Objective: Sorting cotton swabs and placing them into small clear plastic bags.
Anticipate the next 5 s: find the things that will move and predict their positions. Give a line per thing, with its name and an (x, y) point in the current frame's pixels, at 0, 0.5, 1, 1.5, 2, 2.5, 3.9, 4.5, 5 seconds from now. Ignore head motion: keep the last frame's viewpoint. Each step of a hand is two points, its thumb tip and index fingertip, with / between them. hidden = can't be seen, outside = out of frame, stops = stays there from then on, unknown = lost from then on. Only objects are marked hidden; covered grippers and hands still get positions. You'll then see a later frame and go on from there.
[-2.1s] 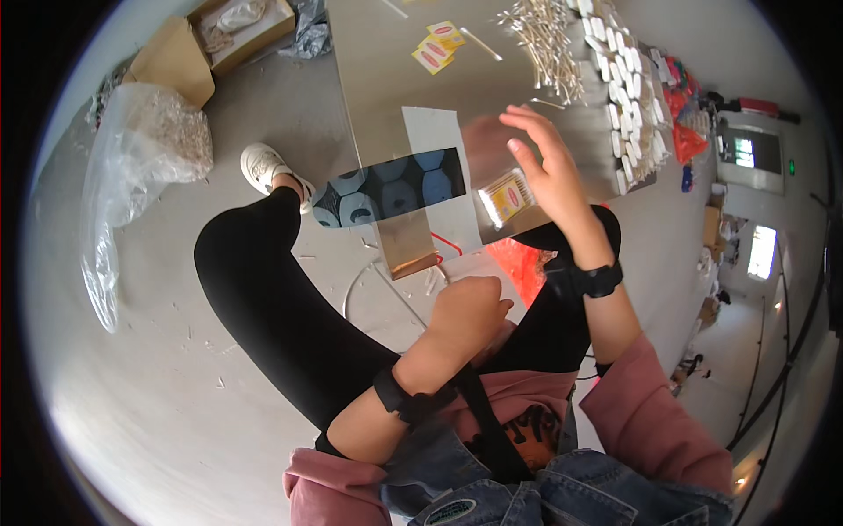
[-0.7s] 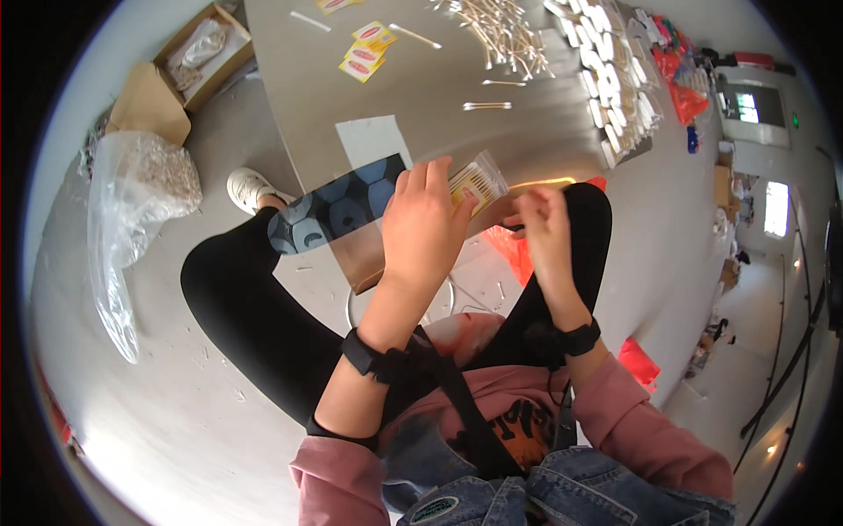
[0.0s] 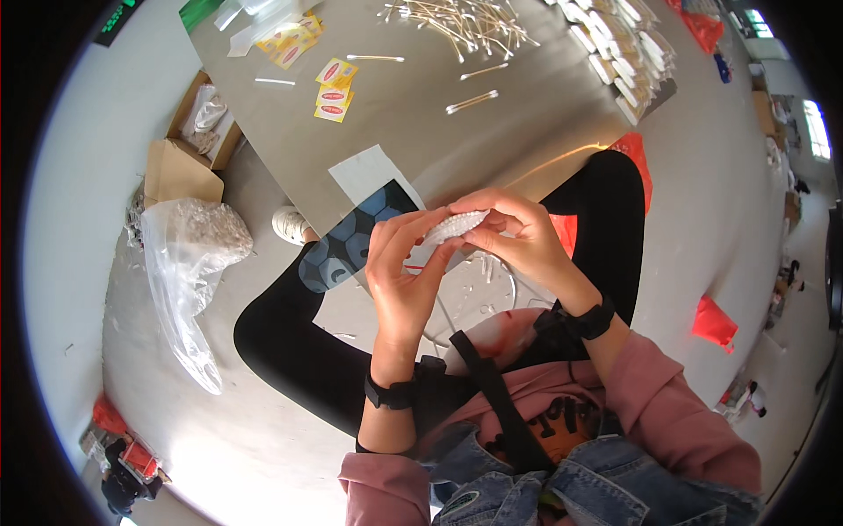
small clear bag of cotton swabs: (454, 226) (450, 233) (454, 230) (440, 230) (438, 231) (442, 229) (491, 331) (486, 334) (486, 339)
left hand: (455, 242)/(444, 211) (450, 244)/(440, 221) (446, 236)/(442, 217) (432, 236)/(429, 220) (432, 239)/(426, 224) (433, 233)/(429, 221) (478, 267)/(483, 276) (478, 270)/(487, 278) (484, 277)/(495, 277)
right hand: (468, 234)/(456, 211) (466, 238)/(453, 212) (466, 223)/(457, 215) (457, 216)/(446, 207) (453, 220)/(441, 211) (460, 222)/(452, 217) (471, 356)/(452, 346) (468, 376)/(441, 349) (465, 384)/(439, 354)

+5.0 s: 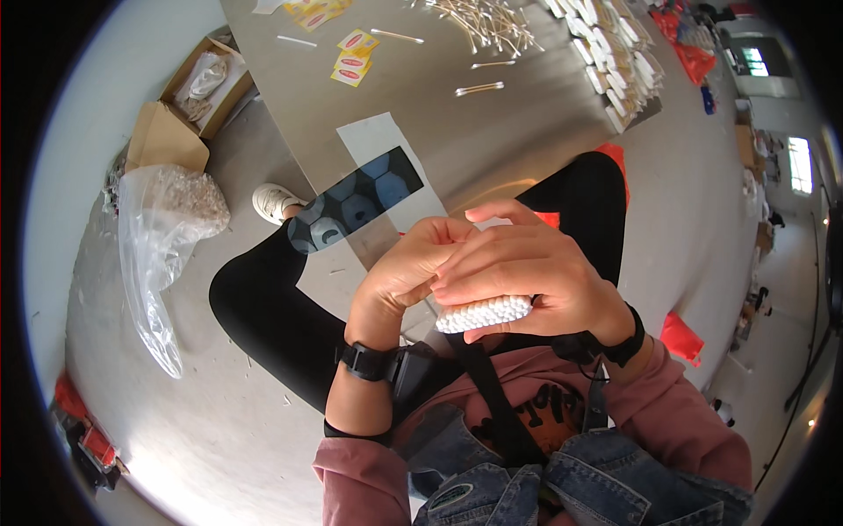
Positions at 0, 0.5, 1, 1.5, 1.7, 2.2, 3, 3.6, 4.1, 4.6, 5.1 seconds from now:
small clear bag of cotton swabs: (485, 304) (491, 304) (438, 196) (437, 181) (448, 181) (465, 210) (469, 226) (472, 224) (459, 206) (448, 186) (441, 189)
left hand: (485, 241)/(493, 247) (486, 243)/(493, 247) (430, 191)/(426, 193) (452, 213)/(429, 181) (446, 217)/(428, 196) (465, 235)/(453, 193) (463, 247)/(464, 208) (471, 241)/(469, 210) (468, 223)/(456, 196) (436, 192)/(433, 193) (437, 193)/(436, 196)

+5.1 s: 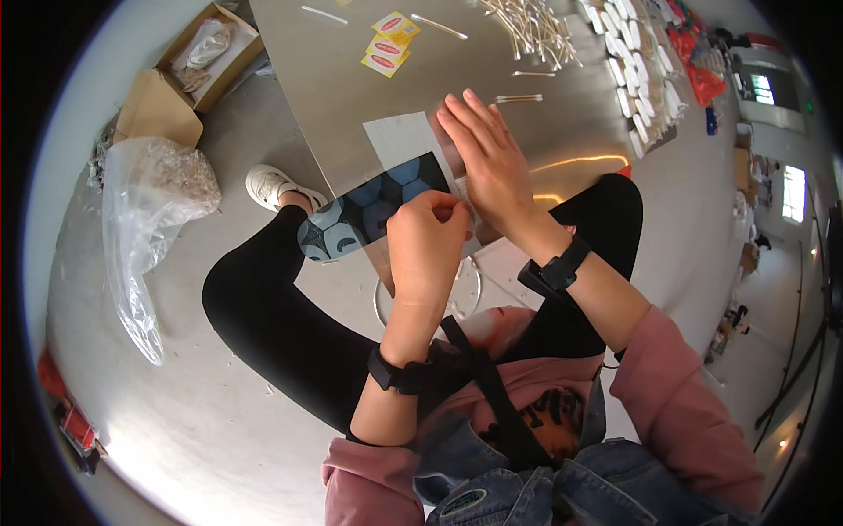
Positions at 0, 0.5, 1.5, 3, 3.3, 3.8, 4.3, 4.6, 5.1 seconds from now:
small clear bag of cotton swabs: (466, 200) (467, 226) (463, 205) (446, 235) (447, 231) (455, 236) (488, 290) (508, 304) (513, 311)
left hand: (461, 204)/(457, 205) (458, 202)/(457, 205) (463, 214)/(459, 196) (427, 237)/(429, 225) (433, 234)/(436, 224) (450, 248)/(445, 219) (493, 284)/(491, 245) (513, 304)/(515, 267) (521, 309)/(525, 272)
right hand: (463, 147)/(446, 110) (463, 143)/(443, 105) (486, 206)/(473, 185) (464, 226)/(451, 221) (464, 221)/(452, 218) (477, 229)/(462, 222) (521, 296)/(515, 241) (504, 317)/(503, 274) (513, 317)/(505, 294)

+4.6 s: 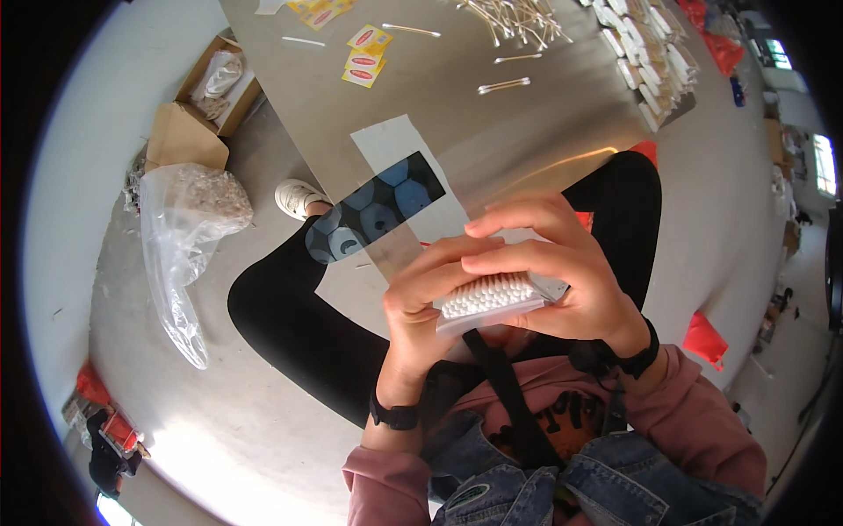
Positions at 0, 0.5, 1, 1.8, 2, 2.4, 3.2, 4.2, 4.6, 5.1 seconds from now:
small clear bag of cotton swabs: (490, 295) (498, 302) (497, 298) (478, 281) (462, 209) (459, 211) (450, 223) (451, 223) (451, 216) (445, 213)
left hand: (502, 295)/(498, 257) (511, 300)/(509, 261) (499, 290)/(499, 252) (458, 257)/(469, 207) (420, 228)/(391, 194) (447, 231)/(437, 204) (450, 232)/(426, 204) (445, 225)/(444, 209) (440, 220)/(438, 208) (440, 220)/(439, 207)
right hand: (488, 308)/(469, 263) (500, 308)/(477, 284) (498, 308)/(485, 279) (512, 272)/(489, 249) (498, 210)/(487, 202) (474, 211)/(467, 194) (471, 218)/(461, 192) (465, 213)/(456, 205) (463, 205)/(454, 200) (464, 207)/(450, 200)

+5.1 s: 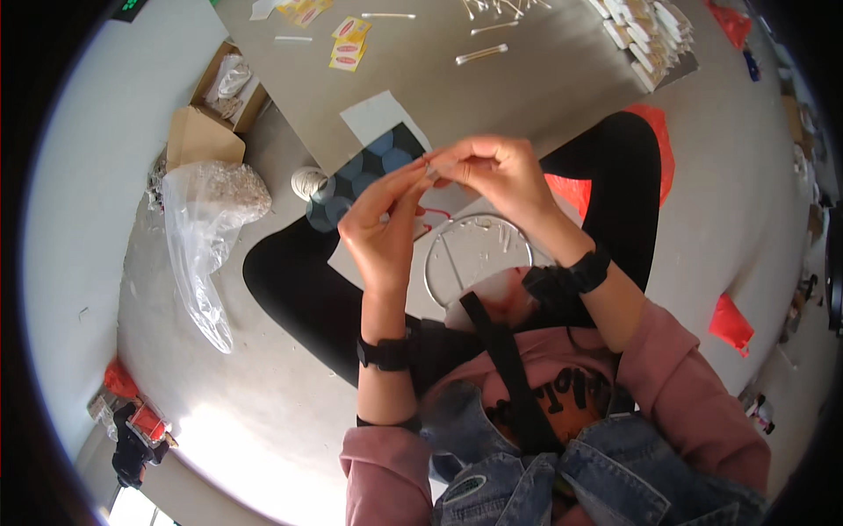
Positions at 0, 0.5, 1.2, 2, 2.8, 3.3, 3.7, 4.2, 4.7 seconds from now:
small clear bag of cotton swabs: (429, 175) (416, 188) (446, 243) (429, 186) (422, 190) (423, 195) (426, 203) (416, 203) (458, 242)
left hand: (425, 182)/(423, 170) (416, 180)/(409, 171) (412, 202)/(430, 208) (429, 186)/(424, 172) (407, 205)/(404, 195) (412, 204)/(410, 197) (410, 207)/(410, 198) (415, 212)/(403, 194) (468, 276)/(434, 243)
right hand: (447, 168)/(434, 163) (443, 175)/(437, 168) (452, 185)/(449, 203) (452, 176)/(450, 172) (430, 191)/(422, 189) (430, 195)/(425, 194) (430, 193)/(426, 192) (449, 189)/(436, 179) (496, 241)/(493, 236)

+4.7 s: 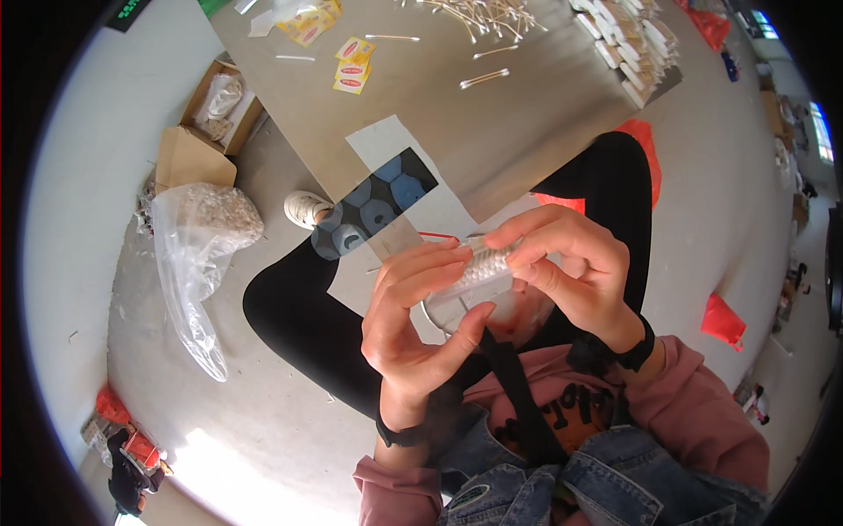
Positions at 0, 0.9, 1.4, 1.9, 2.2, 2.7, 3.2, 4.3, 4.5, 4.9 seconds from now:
small clear bag of cotton swabs: (479, 268) (561, 433) (589, 407) (522, 389) (540, 404) (533, 408) (462, 237) (448, 193) stops
left hand: (487, 300)/(458, 271) (534, 455)/(499, 452) (514, 459)/(463, 443) (545, 399)/(538, 366) (540, 403)/(537, 369) (522, 380)/(512, 348) (459, 249)/(437, 214) (417, 215)/(414, 197) (416, 216)/(413, 198) (433, 212)/(417, 187)
right hand: (516, 266)/(514, 261) (594, 428)/(602, 431) (628, 398)/(634, 389) (571, 431)/(578, 377) (538, 430)/(528, 405) (538, 412)/(521, 411) (490, 240)/(472, 216) (484, 177)/(457, 176) (484, 177)/(457, 175) (479, 183)/(458, 173)

